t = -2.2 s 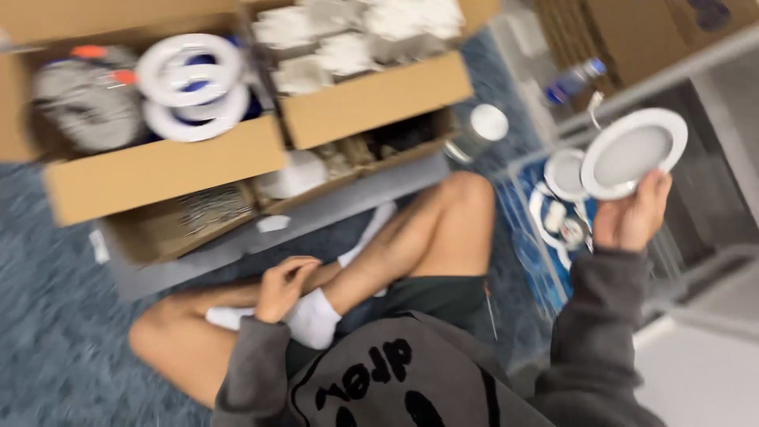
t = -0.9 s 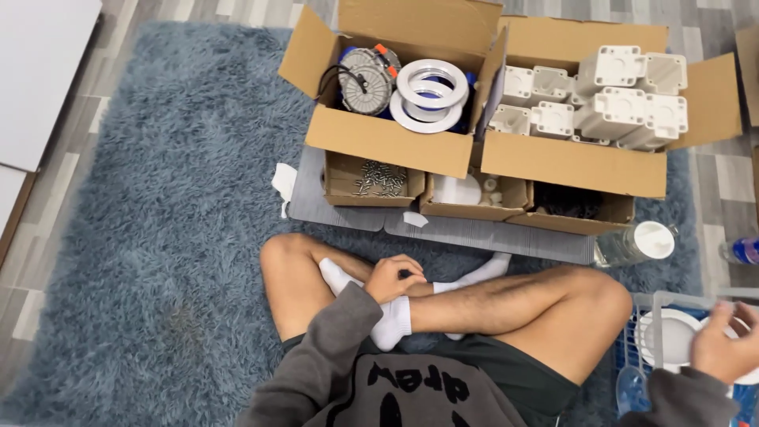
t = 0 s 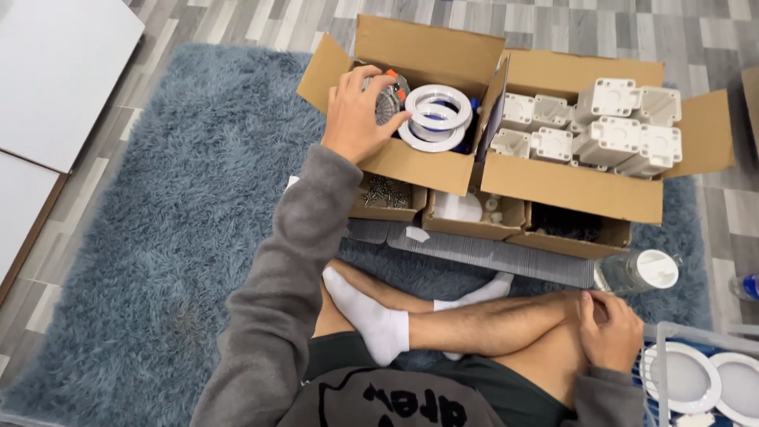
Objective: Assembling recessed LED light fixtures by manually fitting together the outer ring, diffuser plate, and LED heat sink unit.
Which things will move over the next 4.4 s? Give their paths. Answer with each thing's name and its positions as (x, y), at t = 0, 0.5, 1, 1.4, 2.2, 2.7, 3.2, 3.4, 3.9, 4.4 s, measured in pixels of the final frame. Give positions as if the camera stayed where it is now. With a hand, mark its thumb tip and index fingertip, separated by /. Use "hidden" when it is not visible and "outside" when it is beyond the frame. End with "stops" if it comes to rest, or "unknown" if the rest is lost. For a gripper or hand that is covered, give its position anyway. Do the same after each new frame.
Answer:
white outer trim ring: (438, 107) (438, 107) (445, 111) (445, 114) (424, 168) (430, 164) (441, 166) (446, 169) (458, 180) (461, 187)
frosted round diffuser plate: (458, 206) (458, 206) (458, 206) (458, 206) (453, 209) (450, 211) (474, 215) (514, 205) (540, 188) (526, 192)
left hand: (405, 115)/(392, 81) (430, 130)/(426, 94) (447, 140)/(450, 121) (427, 107)/(430, 104) (394, 152)/(394, 135) (399, 154)/(401, 129) (411, 163)/(417, 145) (431, 199)/(421, 154) (438, 208)/(426, 181) (442, 208)/(435, 188)
right hand: (586, 298)/(593, 296) (581, 296)/(590, 295) (579, 287)/(586, 291) (506, 256)/(502, 236) (445, 201)/(461, 220) (470, 210)/(470, 194) (498, 219)/(492, 211) (536, 219)/(544, 203) (561, 202)/(569, 184) (549, 206)/(555, 184)

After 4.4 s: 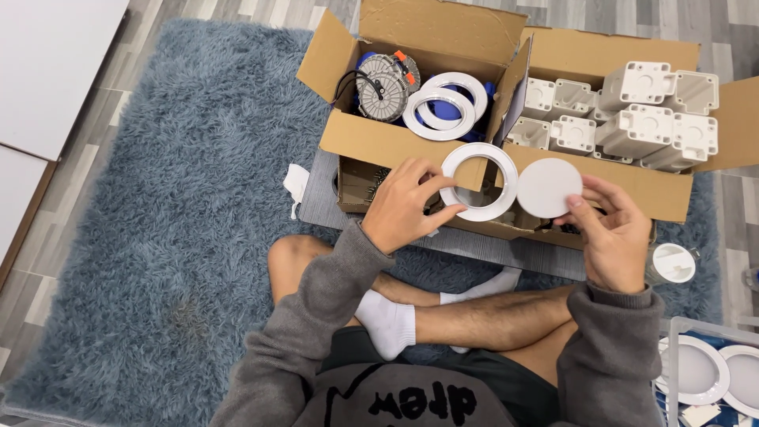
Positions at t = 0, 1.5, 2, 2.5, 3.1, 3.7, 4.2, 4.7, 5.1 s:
frosted round diffuser plate: (549, 187) (484, 187) (480, 191) (478, 193) (475, 193) (475, 190) (478, 178) stops
grey LED heat sink with orange clips: (382, 88) (382, 88) (382, 88) (382, 88) (384, 93) (385, 82) (474, 223) (487, 231) (487, 218)
left hand: (461, 206)/(454, 184) (481, 211)/(488, 169) (470, 202)/(480, 181) (471, 200)/(477, 185) (396, 124)/(387, 68) (397, 105)/(384, 50) (479, 254)/(507, 190) (490, 270)/(507, 187) (477, 232)/(480, 163)
right hand: (574, 203)/(581, 179) (523, 201)/(527, 184) (518, 206)/(523, 189) (511, 210)/(514, 194) (507, 229)/(508, 211) (507, 231)/(508, 212) (512, 251)/(526, 206) (509, 236)/(523, 206) (517, 214)/(523, 196)

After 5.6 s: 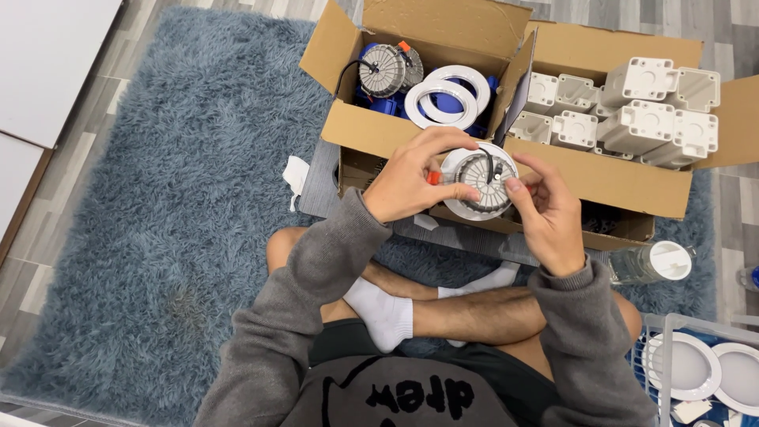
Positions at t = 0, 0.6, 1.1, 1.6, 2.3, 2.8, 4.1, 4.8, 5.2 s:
white outer trim ring: (479, 180) (474, 178) (474, 178) (477, 178) (482, 181) (498, 192) hidden (486, 186) (487, 187)
grey LED heat sink with orange clips: (483, 181) (480, 177) (478, 179) (480, 179) (483, 181) (492, 186) (511, 188) (489, 187) (488, 189)
left hand: (476, 194)/(476, 143) (480, 188)/(478, 154) (475, 189)/(473, 158) (472, 188)/(473, 160) (483, 207)/(504, 149) (494, 217)/(504, 159) (514, 219)/(535, 157) (482, 206)/(491, 166) (482, 209)/(489, 170)
right hand: (511, 182)/(517, 155) (499, 177)/(499, 157) (497, 180)/(496, 160) (499, 181)/(500, 161) (497, 182)/(503, 162) (509, 198)/(536, 169) (526, 199)/(535, 182) (502, 195)/(509, 174) (498, 197)/(506, 178)

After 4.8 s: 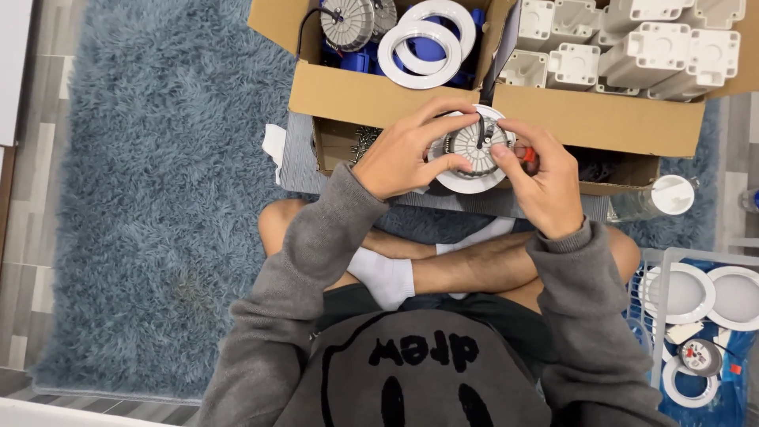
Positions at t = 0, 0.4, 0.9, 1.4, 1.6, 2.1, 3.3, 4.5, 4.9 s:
white outer trim ring: (472, 149) (473, 150) (474, 146) (476, 150) (477, 149) (494, 244) (465, 304) (465, 304) (455, 302)
grey LED heat sink with orange clips: (477, 147) (476, 148) (478, 144) (478, 152) (478, 151) (476, 242) (449, 303) (450, 305) (442, 304)
left hand: (471, 168)/(477, 120) (472, 170)/(476, 123) (472, 166)/(476, 120) (462, 181)/(499, 120) (460, 177)/(490, 120) (474, 283)/(495, 206) (448, 333)/(458, 272) (455, 339)/(458, 274) (445, 333)/(450, 271)
right hand: (493, 151)/(500, 125) (489, 153)/(496, 130) (490, 151)/(500, 125) (486, 152)/(497, 127) (484, 151)/(496, 125) (510, 317)/(538, 186) (456, 339)/(465, 259) (464, 335)/(461, 258) (452, 341)/(451, 251)

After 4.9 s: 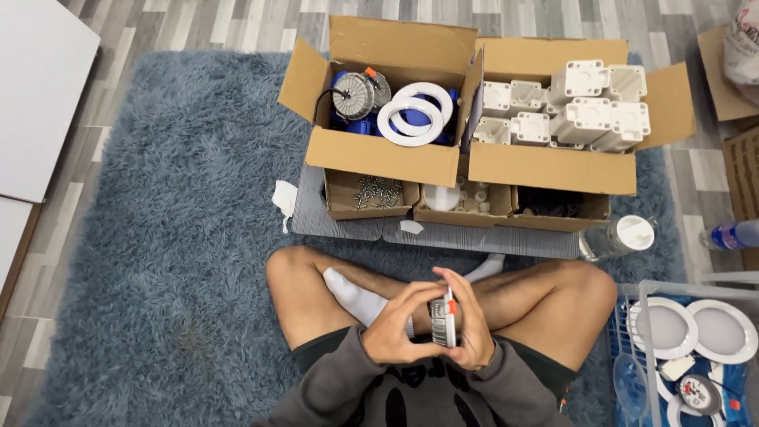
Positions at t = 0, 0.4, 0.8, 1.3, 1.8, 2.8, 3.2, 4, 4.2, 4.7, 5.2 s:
white outer trim ring: (451, 318) (442, 321) (452, 308) (442, 299) (442, 304) (531, 309) outside (727, 341) (711, 338) stops
frosted round diffuser plate: hidden (442, 324) (442, 314) (442, 301) (442, 306) (530, 309) outside (729, 341) (714, 338) stops
grey LED heat sink with orange clips: (439, 320) (425, 322) (451, 297) (442, 296) (441, 301) hidden hidden hidden hidden hidden hidden
left hand: (444, 351)/(444, 290) (433, 342)/(437, 304) (420, 319)/(443, 281) (422, 307)/(428, 276) (421, 314)/(424, 282) (434, 312)/(439, 286) (418, 306)/(421, 287) (408, 309)/(410, 294) (412, 308)/(413, 293) (424, 273)/(432, 259) (359, 115)/(347, 76)
right hand: (449, 353)/(444, 274) (453, 318)/(449, 290) (464, 309)/(473, 281) (459, 308)/(464, 282) (461, 318)/(465, 290) (549, 318)/(561, 309) outside unknown

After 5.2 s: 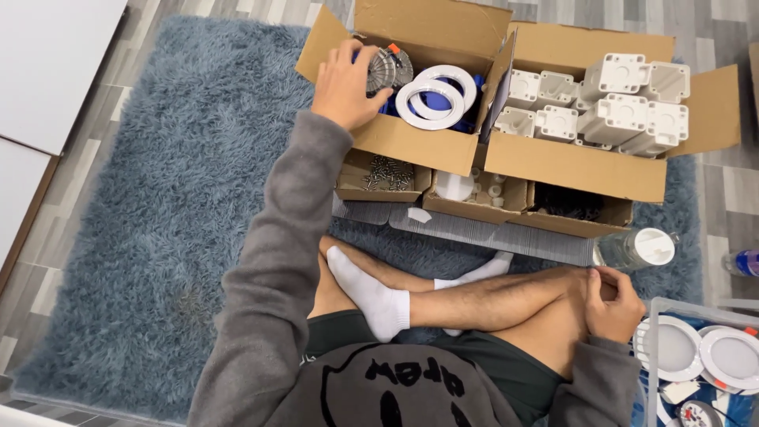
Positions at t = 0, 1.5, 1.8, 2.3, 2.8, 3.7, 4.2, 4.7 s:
white outer trim ring: (429, 103) (439, 114) (438, 137) (433, 153) (433, 152) (446, 154) (447, 155) (441, 145)
frosted round diffuser plate: (453, 185) (453, 185) (453, 185) (453, 185) (481, 188) (487, 201) (489, 211) (497, 222)
left hand: (382, 91)/(374, 49) (394, 105)/(404, 105) (404, 134)/(410, 132) (399, 148)/(414, 139) (403, 178)/(407, 143) (420, 179)/(418, 166) (423, 183)/(422, 176) (460, 217)/(465, 176)
right hand: (595, 274)/(601, 271) (440, 198)/(449, 203) (436, 204)/(448, 209) (436, 210)/(453, 215) (483, 214)/(488, 189) (513, 213)/(507, 200) (487, 210)/(496, 213) (497, 213)/(515, 206)

